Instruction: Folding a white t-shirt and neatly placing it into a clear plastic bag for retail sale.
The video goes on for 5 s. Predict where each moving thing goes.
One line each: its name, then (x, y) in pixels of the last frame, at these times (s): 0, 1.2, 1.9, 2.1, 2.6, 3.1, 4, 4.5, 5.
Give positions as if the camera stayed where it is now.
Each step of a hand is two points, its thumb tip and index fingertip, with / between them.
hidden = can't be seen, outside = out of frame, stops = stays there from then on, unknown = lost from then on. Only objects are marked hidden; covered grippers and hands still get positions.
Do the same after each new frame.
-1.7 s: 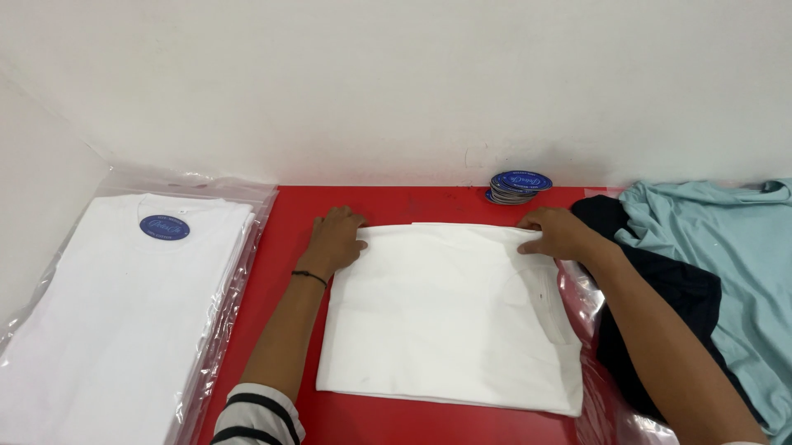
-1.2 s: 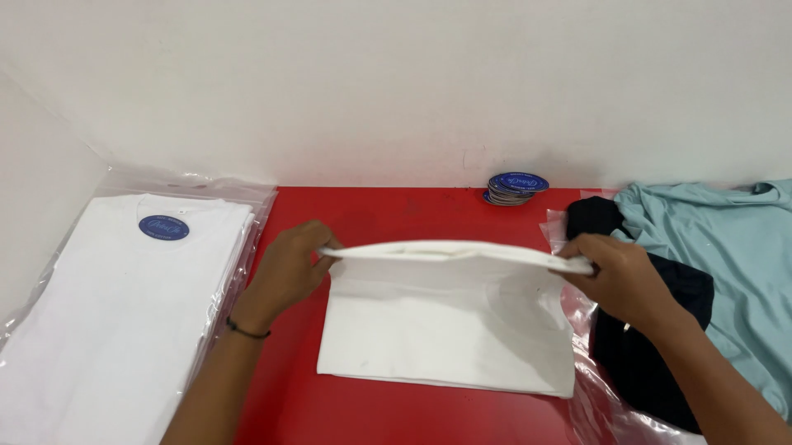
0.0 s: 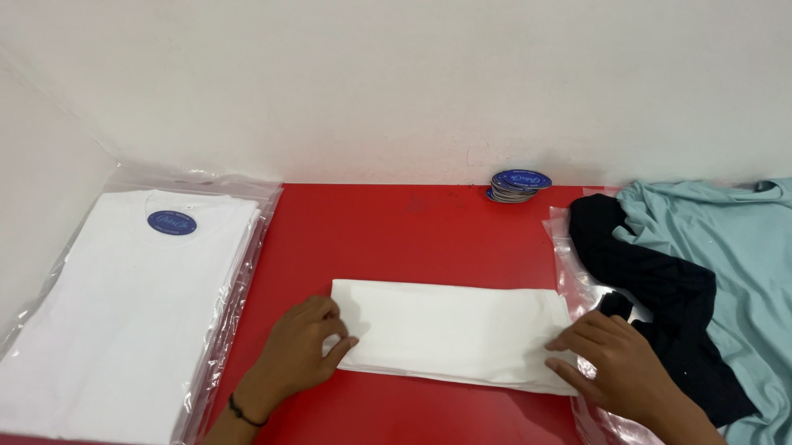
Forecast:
folded white t-shirt: (450, 335) (441, 334) (441, 334) (441, 334) (440, 328) (441, 312) (451, 289) stops
left hand: (354, 340)/(339, 342) (392, 348)/(377, 288) (391, 347)/(378, 289) (391, 347)/(378, 288) (391, 338)/(376, 283) (377, 314)/(354, 270) (434, 293)/(427, 256) stops
right hand: (548, 364)/(550, 352) (407, 300)/(409, 298) (479, 168)/(470, 171) (482, 180)/(476, 166) (452, 343)/(460, 289) (495, 320)/(510, 270) (503, 293)/(530, 249) (492, 271)/(521, 234) (445, 249)/(464, 218)

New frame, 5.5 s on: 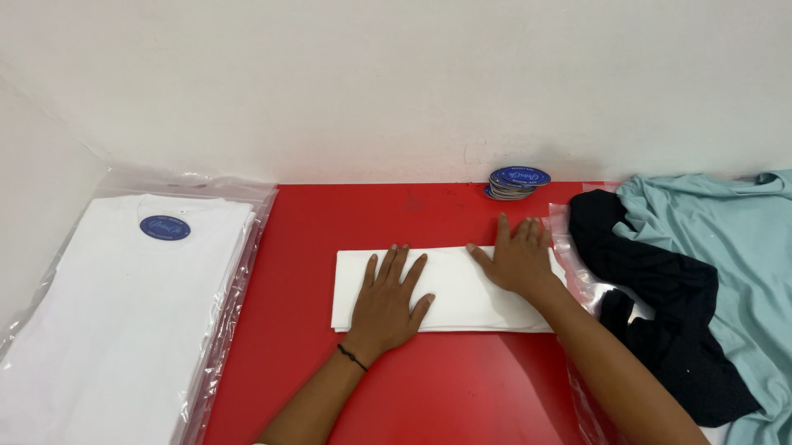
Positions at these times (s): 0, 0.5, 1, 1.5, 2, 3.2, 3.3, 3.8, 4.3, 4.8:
left hand: (432, 294)/(424, 257) (414, 285)/(402, 251) (370, 285)/(338, 256) (421, 291)/(406, 254) (420, 291)/(406, 254) (426, 298)/(405, 255) (430, 300)/(405, 255) (435, 305)/(407, 256) (389, 289)/(357, 253) (403, 275)/(394, 236)
right hand: (470, 247)/(505, 216) (450, 268)/(464, 233) (521, 254)/(533, 223) (467, 283)/(464, 274) (468, 266)/(466, 265) (494, 232)/(492, 204) (502, 230)/(492, 211) (545, 247)/(539, 225) (515, 313)/(530, 266) (596, 276)/(606, 239)

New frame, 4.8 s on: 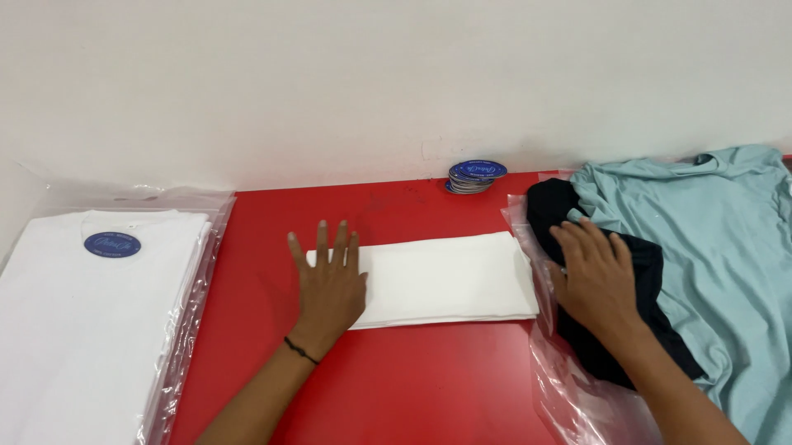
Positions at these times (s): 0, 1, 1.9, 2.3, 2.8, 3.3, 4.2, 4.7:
clear plastic zip bag: hidden (592, 384) (582, 382) (589, 374) (527, 347) (429, 336) (427, 277) (438, 245)
black garment: (621, 284) (650, 267) (633, 282) (643, 280) (637, 290) (624, 274) stops
left hand: (364, 275)/(353, 237) (564, 256)/(532, 238) (558, 260)/(530, 259) (588, 241)/(574, 246) (516, 226)/(495, 220) (404, 268)/(393, 224) (355, 275)/(338, 230) (331, 293)/(284, 276)
right hand: (550, 261)/(556, 225) (694, 231)/(698, 229) (641, 254)/(654, 260) (619, 263)/(662, 248) (614, 291)/(653, 240) (537, 250)/(533, 219) (530, 185)/(527, 187) (581, 200)/(572, 199)

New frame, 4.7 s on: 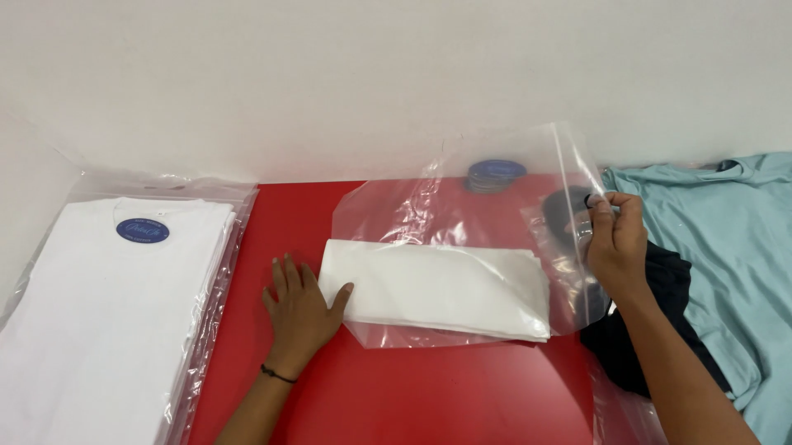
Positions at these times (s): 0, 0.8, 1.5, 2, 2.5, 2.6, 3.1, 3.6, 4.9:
folded white t-shirt: (433, 288) (433, 288) (430, 287) (452, 287) (469, 278) stops
clear plastic zip bag: (458, 245) (433, 264) (264, 304) (265, 298) (265, 295) (265, 295) (265, 295) (265, 295) (255, 298)
left hand: (351, 287)/(305, 269) (294, 260)/(290, 255) (130, 274)/(85, 252) (368, 294)/(340, 253) (364, 291)/(338, 256) (364, 291)/(338, 256) (365, 292)/(339, 257) (364, 292)/(339, 258) (333, 282)/(337, 256)
right hand: (606, 205)/(596, 203) (548, 237)/(560, 205) (470, 280)/(475, 248) (489, 274)/(497, 253) (499, 307)/(497, 297) (500, 306)/(499, 301) (514, 306)/(504, 301) (519, 300)/(524, 332) (438, 279)/(427, 265)

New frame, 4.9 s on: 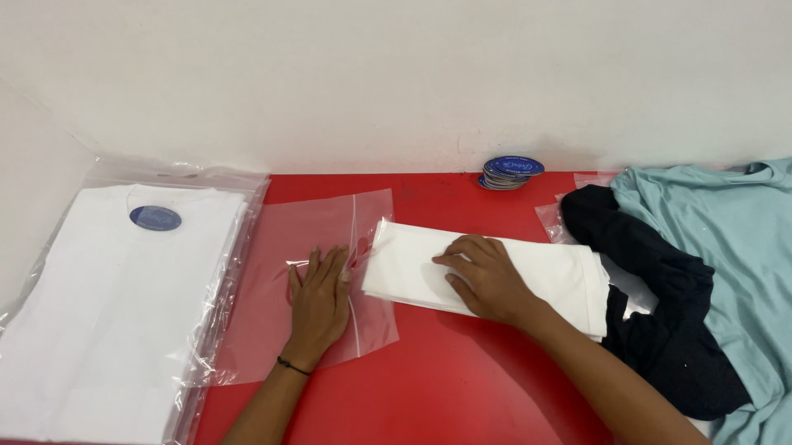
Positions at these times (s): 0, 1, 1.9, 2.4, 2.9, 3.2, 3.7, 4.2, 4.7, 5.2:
folded white t-shirt: (486, 278) (486, 278) (486, 278) (486, 278) (486, 278) (484, 292) (492, 276) (480, 290) (472, 307) (459, 306)
right hand: (451, 277)/(440, 262) (417, 272)/(422, 307) (414, 286)/(423, 316) (419, 297)/(425, 319) (429, 273)/(426, 242) (416, 283)/(420, 251) (462, 250)/(447, 222) (439, 266)/(427, 244) (426, 278)/(412, 256) (432, 243)/(424, 219)

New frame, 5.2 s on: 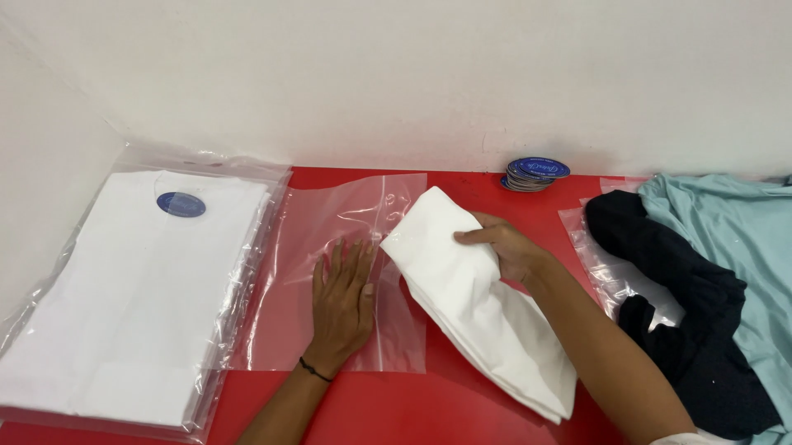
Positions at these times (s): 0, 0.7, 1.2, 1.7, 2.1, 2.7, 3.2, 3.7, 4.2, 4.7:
folded white t-shirt: (483, 307) (477, 342) (477, 325) (471, 332) (471, 332) (470, 333) (473, 336) (484, 332) (453, 309) (400, 287)
clear plastic zip bag: (297, 277) (309, 275) (318, 272) (321, 268) (324, 268) (328, 268) stops
left hand: (367, 282)/(372, 244) (381, 295)/(389, 256) (391, 308)/(365, 254) (399, 339)/(349, 264) (403, 346)/(358, 267) (407, 354)/(359, 266) (404, 349)/(352, 264) (402, 353)/(359, 270) (402, 349)/(366, 270) (404, 352)/(378, 274)
right hand: (453, 242)/(445, 217) (408, 289)/(400, 277) (429, 252)/(420, 232) (429, 264)/(409, 254) (426, 270)/(412, 253) (415, 270)/(401, 265) (407, 259)/(401, 228) (526, 329)/(533, 297) (501, 298)/(504, 290) (446, 268)/(441, 259)

